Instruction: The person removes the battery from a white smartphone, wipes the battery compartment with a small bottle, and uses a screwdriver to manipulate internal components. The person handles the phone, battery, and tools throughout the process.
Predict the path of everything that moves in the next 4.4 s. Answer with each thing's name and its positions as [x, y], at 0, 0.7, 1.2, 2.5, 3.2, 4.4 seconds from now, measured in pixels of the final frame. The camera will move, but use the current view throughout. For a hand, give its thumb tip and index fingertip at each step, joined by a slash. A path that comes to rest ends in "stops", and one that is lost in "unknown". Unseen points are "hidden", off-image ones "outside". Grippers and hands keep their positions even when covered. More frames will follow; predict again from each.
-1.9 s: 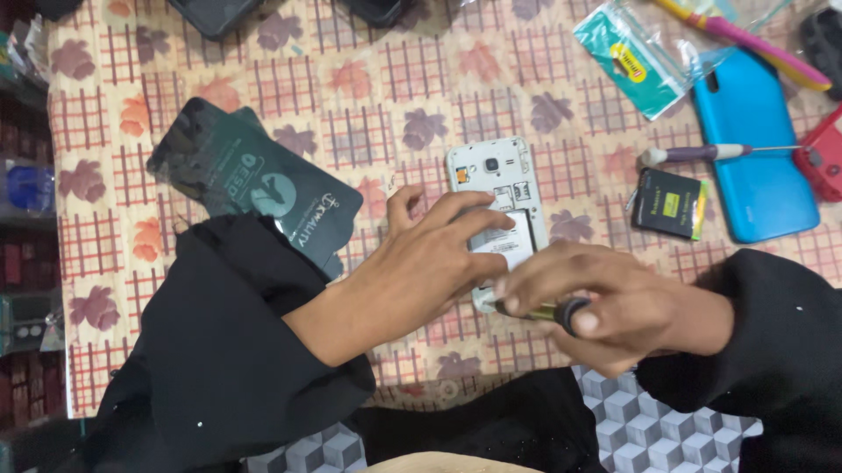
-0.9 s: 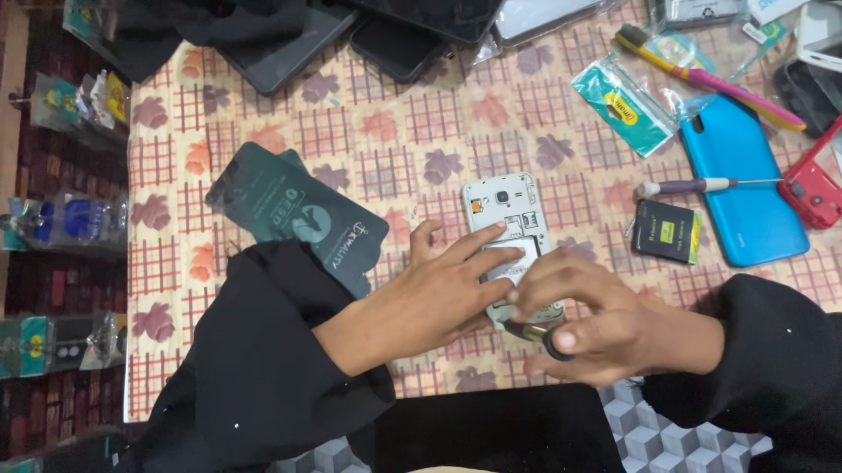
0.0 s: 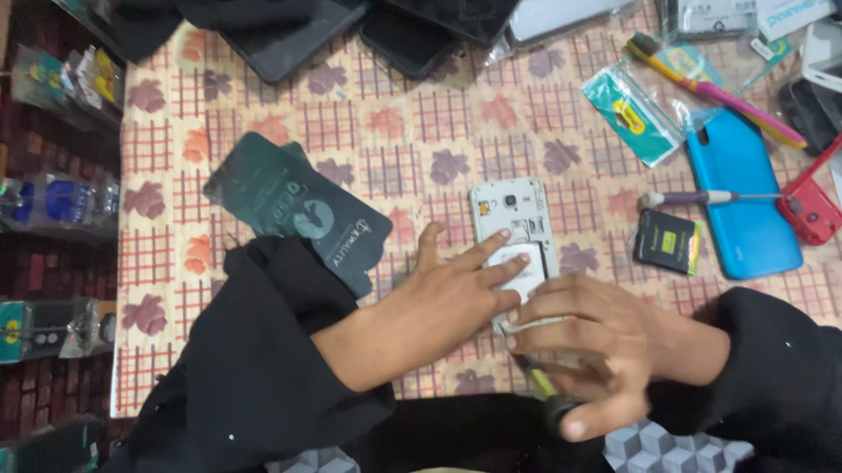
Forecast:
green and black screwdriver: [541, 382] [551, 378] [559, 377] [568, 338] [699, 348] [643, 289]
right hand: [537, 366]/[583, 426] [587, 400]/[549, 356] [598, 402]/[578, 378] [552, 384]/[610, 341] [644, 350]/[646, 327] [632, 288]/[580, 257]

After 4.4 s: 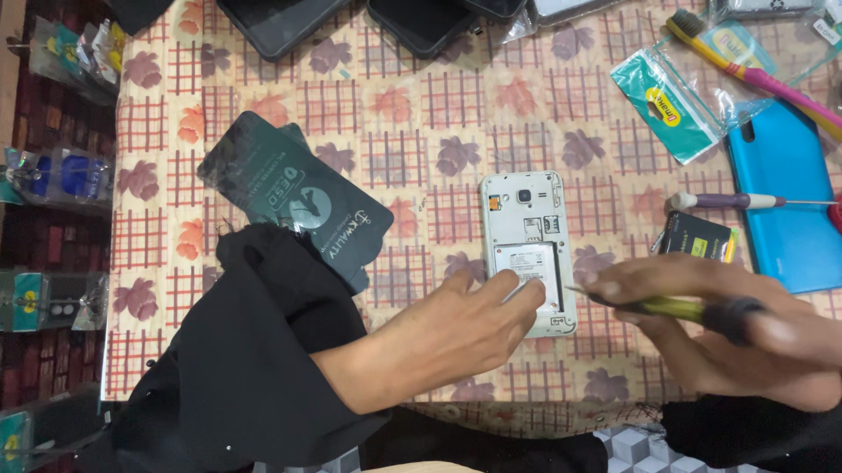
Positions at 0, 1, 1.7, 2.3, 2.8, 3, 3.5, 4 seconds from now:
white smartphone with open back: [529, 255] [542, 315] stops
green and black screwdriver: [664, 306] [565, 354] [628, 258] [625, 262] [617, 276] [613, 272] [614, 262] [628, 279]
left hand: [494, 328]/[501, 303] [495, 281]/[501, 216] [507, 322]/[525, 270] [505, 322]/[526, 271] [509, 323]/[522, 271] [509, 322]/[522, 272] [508, 323]/[521, 273] [513, 320]/[523, 261]
right hand: [651, 303]/[593, 264] [587, 377]/[567, 323] [602, 281]/[665, 228] [602, 284]/[653, 232] [595, 300]/[648, 264] [596, 314]/[637, 258] [605, 285]/[663, 246] [578, 298]/[637, 267]

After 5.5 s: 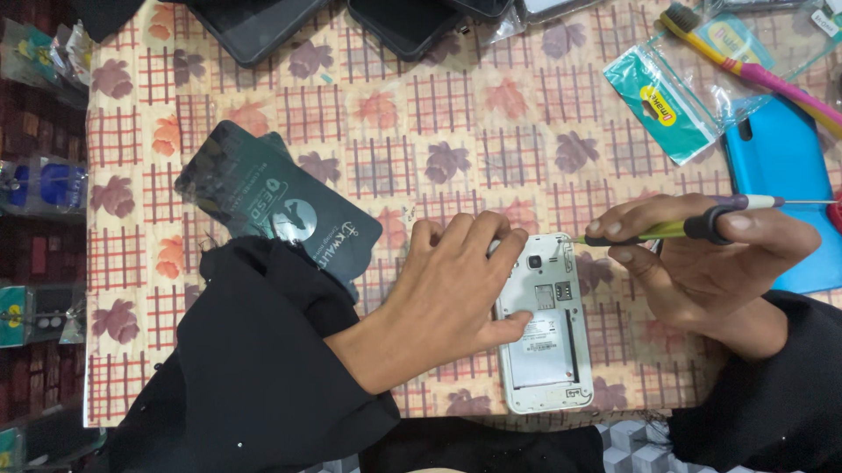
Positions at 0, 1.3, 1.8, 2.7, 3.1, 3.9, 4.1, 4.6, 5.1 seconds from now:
green and black screwdriver: [660, 230] [649, 219] [629, 223] [642, 261] [625, 277] [547, 358] [627, 342] [647, 328] [660, 327]
right hand: [625, 252]/[702, 214] [600, 242]/[684, 183] [586, 260]/[677, 194] [599, 277]/[710, 222] [596, 287]/[664, 255] [560, 385]/[539, 425] [681, 390]/[579, 301] [569, 306]/[576, 287] [588, 338]/[567, 316]

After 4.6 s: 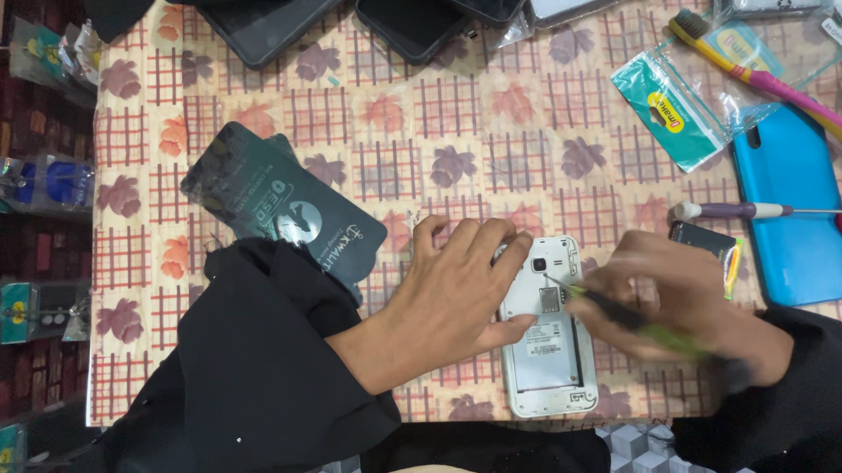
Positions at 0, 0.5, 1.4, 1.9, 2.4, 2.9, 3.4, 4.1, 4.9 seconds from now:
green and black screwdriver: [651, 330] [665, 329] [669, 324] [669, 319] [649, 354] [656, 351] [667, 331] [616, 374] [595, 387]
right hand: [573, 308]/[580, 289] [592, 339]/[572, 317] [607, 335]/[604, 317] [606, 313]/[596, 310] [582, 339]/[586, 326] [586, 337]/[591, 320] [599, 340]/[599, 322] [579, 345]/[566, 326] [563, 349]/[563, 333]

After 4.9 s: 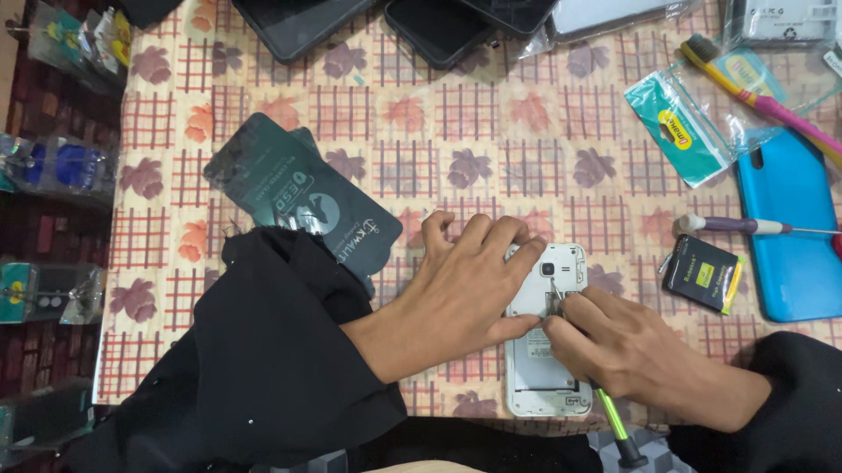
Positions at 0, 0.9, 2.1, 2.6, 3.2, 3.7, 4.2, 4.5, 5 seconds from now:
green and black screwdriver: [599, 388] [676, 330] [677, 324] [672, 324] [717, 312] [713, 303] [722, 301] [721, 304] [717, 306]
left hand: [529, 329]/[533, 242] [534, 331]/[534, 240] [532, 334]/[534, 243] [535, 334]/[536, 246] [545, 275]/[533, 283] [544, 278]/[534, 284] [517, 275]/[519, 271] [522, 262]/[534, 252] [533, 275]/[515, 280]
right hand: [568, 350]/[570, 334] [615, 306]/[607, 313] [625, 307]/[611, 315] [614, 304]/[601, 312] [656, 275]/[640, 279] [650, 266]/[635, 279] [655, 264]/[639, 277] [654, 266]/[637, 277] [647, 269]/[631, 280]

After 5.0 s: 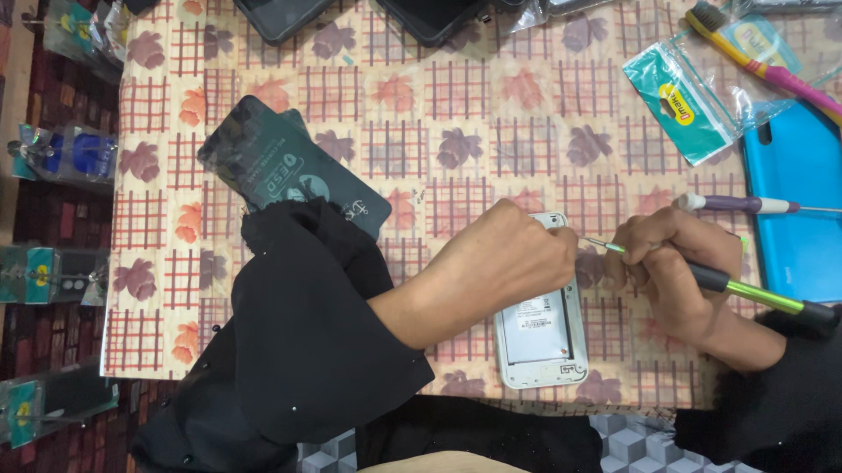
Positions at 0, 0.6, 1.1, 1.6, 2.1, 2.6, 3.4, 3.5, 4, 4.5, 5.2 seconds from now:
white smartphone with open back: [538, 301] [536, 304] [532, 322] [535, 335] stops
green and black screwdriver: [725, 284] [689, 264] [681, 269] [687, 260] [648, 186] [654, 224] [639, 271] [653, 263] [651, 252] [665, 311] [570, 399]
left hand: [533, 254]/[514, 259] [538, 241]/[542, 209] [540, 266]/[546, 236] [547, 285]/[556, 254] [547, 282]/[553, 255] [550, 283]/[550, 254] [548, 283]/[550, 254] [546, 282]/[550, 253] [545, 280]/[546, 254] [528, 271]/[550, 256] [527, 269]/[548, 258]
right hand: [652, 245]/[634, 257] [621, 226]/[613, 220] [609, 237]/[604, 236] [590, 276]/[610, 265] [611, 233]/[691, 146] [609, 260]/[673, 180] [611, 288]/[695, 259] [610, 264]/[737, 222] [606, 280]/[703, 238] [689, 300]/[615, 302] [629, 431]/[573, 372]

